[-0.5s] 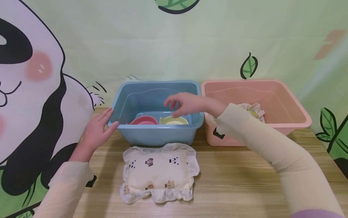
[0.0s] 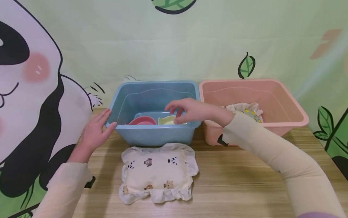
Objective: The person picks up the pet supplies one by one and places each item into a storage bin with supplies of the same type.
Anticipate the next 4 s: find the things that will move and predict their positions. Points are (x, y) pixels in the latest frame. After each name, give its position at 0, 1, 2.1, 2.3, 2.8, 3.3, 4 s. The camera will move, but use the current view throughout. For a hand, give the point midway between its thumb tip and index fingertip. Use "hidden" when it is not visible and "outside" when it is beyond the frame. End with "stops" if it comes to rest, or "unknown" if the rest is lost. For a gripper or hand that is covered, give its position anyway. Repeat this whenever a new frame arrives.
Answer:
right hand: (168, 116) (173, 134) (176, 144) (176, 146) (177, 150) (177, 150) (178, 152)

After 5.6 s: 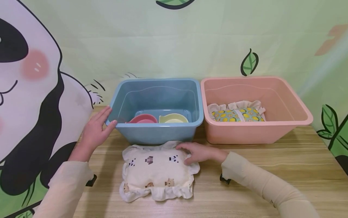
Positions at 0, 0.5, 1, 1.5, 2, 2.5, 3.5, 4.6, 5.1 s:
cream ruffled animal-print pillow: (158, 170) (158, 170) (158, 170) (158, 170) (158, 170) (158, 170) (158, 170) (164, 177) (164, 179)
right hand: (178, 152) (177, 152) (177, 153) (177, 154) (177, 155) (178, 155) (180, 154) (182, 153) (183, 158)

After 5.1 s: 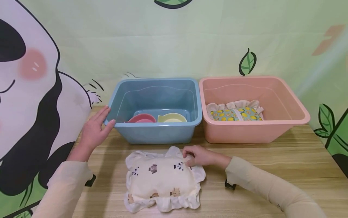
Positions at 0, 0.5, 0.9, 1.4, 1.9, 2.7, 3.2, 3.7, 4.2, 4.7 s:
cream ruffled animal-print pillow: (163, 179) (162, 180) (162, 181) (162, 181) (162, 181) (164, 175) (167, 171) (169, 171) (170, 169) (172, 167)
right hand: (182, 158) (175, 161) (174, 163) (175, 164) (176, 162) (179, 157) (181, 155) (183, 154) (184, 151) (186, 149)

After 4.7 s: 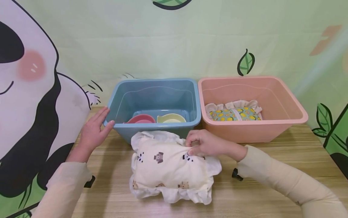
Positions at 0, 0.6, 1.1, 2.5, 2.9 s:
cream ruffled animal-print pillow: (171, 167) (174, 163) (177, 160) (193, 137) (199, 133)
right hand: (185, 149) (188, 145) (193, 141) (208, 122) (213, 120)

